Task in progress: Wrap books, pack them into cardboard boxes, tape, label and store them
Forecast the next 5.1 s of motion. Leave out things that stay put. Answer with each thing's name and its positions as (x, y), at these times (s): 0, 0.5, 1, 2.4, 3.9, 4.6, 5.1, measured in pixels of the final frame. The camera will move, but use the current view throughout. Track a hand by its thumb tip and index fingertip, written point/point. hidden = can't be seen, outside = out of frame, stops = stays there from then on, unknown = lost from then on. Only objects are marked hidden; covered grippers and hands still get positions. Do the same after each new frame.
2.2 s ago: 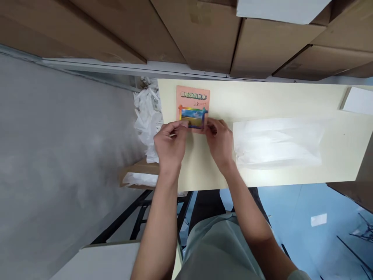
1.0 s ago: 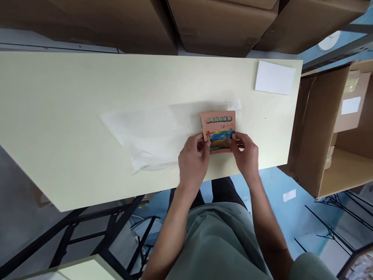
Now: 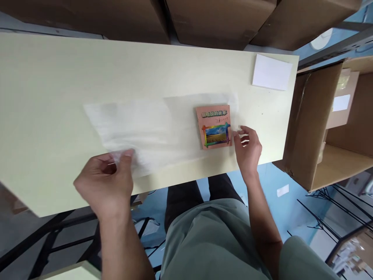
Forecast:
small pink book: (214, 127) (215, 125) (200, 131) (164, 143) outside outside outside
white wrapping sheet: (163, 132) (168, 131) (153, 131) (132, 136) outside outside outside
left hand: (131, 153)/(118, 159) (212, 146)/(207, 139) (194, 147)/(196, 143) (153, 152)/(159, 140) outside unknown
right hand: (236, 132)/(238, 128) (237, 134)/(233, 137) (206, 157)/(200, 158) (154, 171)/(155, 163) outside unknown

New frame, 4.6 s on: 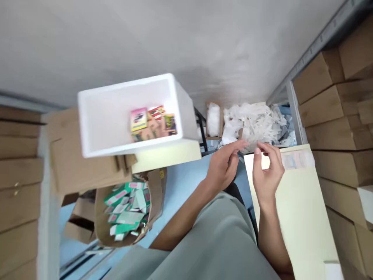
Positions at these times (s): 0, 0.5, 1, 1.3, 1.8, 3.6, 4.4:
brown cardboard box: (82, 159) (82, 159) (82, 159) (69, 154) outside outside outside
left hand: (234, 154)/(247, 142) (73, 254)/(95, 222) (76, 185)/(78, 183) (83, 183)/(89, 180) (4, 189)/(8, 181) outside/(368, 254) outside
right hand: (257, 151)/(255, 146) outside/(46, 276) (89, 183)/(91, 181) (96, 173)/(105, 169) outside unknown

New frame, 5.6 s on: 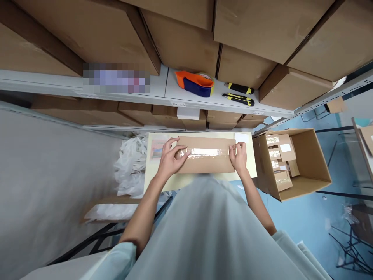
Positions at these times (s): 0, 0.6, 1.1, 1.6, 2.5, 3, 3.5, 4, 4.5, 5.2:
brown cardboard box: (206, 155) (200, 156) (203, 155) (204, 156) (197, 171) stops
orange and blue tape dispenser: (195, 84) (195, 84) (195, 84) (195, 84) (188, 79) (198, 121) (206, 147) (215, 153) (226, 158) (208, 152)
left hand: (188, 151)/(185, 147) (184, 150)/(182, 141) (184, 153)/(183, 145) (183, 152)/(179, 145) (181, 103)/(179, 94) (182, 147)/(187, 143) (186, 147)/(187, 124) (210, 146)/(215, 150) (152, 164)/(154, 166) (158, 157)/(164, 160)
right hand: (232, 146)/(232, 148) (227, 148)/(230, 140) (226, 149)/(222, 149) unknown

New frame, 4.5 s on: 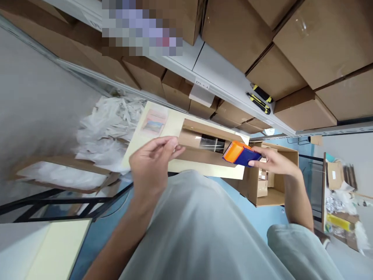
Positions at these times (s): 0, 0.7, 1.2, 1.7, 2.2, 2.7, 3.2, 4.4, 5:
brown cardboard box: (205, 144) (205, 144) (205, 144) (205, 145) (206, 144) (208, 143) (210, 143) (207, 148) (213, 141)
orange and blue tape dispenser: (241, 155) (221, 144) (213, 143) (215, 145) (236, 151) (260, 156) (246, 156) (226, 70) (231, 75)
left hand: (178, 137)/(175, 139) (169, 131)/(170, 136) (172, 135)/(174, 139) (199, 157)/(189, 126) (207, 162)/(197, 129) (207, 162)/(201, 131) (208, 159)/(192, 129) (233, 108)/(233, 81) (192, 143)/(178, 132)
right hand: (247, 164)/(246, 161) (223, 150)/(227, 150) (214, 148)/(223, 149) (217, 151)/(224, 152) (239, 158)/(242, 159) (266, 160)/(265, 159) (251, 160)/(251, 160) (232, 81)/(231, 77) (229, 148)/(240, 142)

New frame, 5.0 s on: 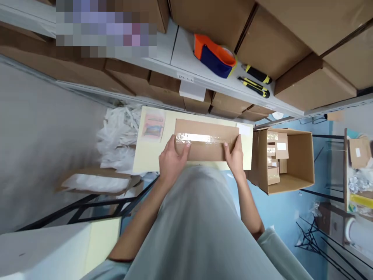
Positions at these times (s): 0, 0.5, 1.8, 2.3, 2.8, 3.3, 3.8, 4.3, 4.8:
left hand: (186, 146)/(172, 136) (191, 139)/(178, 140) (179, 135)/(181, 133) (160, 135)/(170, 136) (176, 141)/(175, 139) (195, 146)/(193, 138) (181, 144)/(177, 135) stops
right hand: (226, 144)/(239, 136) (233, 141)/(233, 136) (229, 147)/(224, 150) (243, 149)/(233, 148) (240, 148)/(234, 147) (224, 150)/(226, 141) (234, 149)/(236, 142) (231, 152)/(232, 143) (230, 152)/(232, 143)

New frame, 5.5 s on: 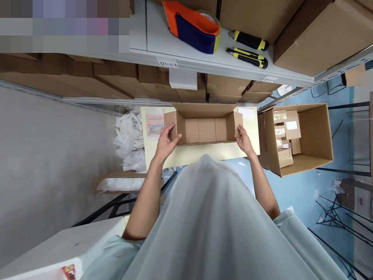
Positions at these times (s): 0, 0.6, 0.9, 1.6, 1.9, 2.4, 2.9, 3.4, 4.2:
small pink book: (155, 127) (155, 127) (155, 127) (151, 121) (150, 118) (161, 119) (205, 132) (207, 131) (203, 126)
white wrapping sheet: (155, 124) (155, 124) (155, 124) (151, 119) (150, 115) (162, 116) (205, 132) (208, 131) (205, 126)
left hand: (182, 134)/(176, 125) (189, 147)/(197, 139) (196, 150)/(196, 137) (160, 130)/(154, 125) (155, 128)/(152, 124) (150, 131)/(153, 125) (198, 127)/(205, 124) (192, 131)/(198, 123) (194, 151)/(193, 137)
right hand: (234, 136)/(236, 126) (221, 106)/(217, 95) (218, 111)/(218, 97) (188, 147)/(190, 140) (189, 148)/(189, 140) (204, 132)/(197, 120) (217, 125)/(215, 125) (221, 128)/(218, 121) (224, 148)/(223, 139)

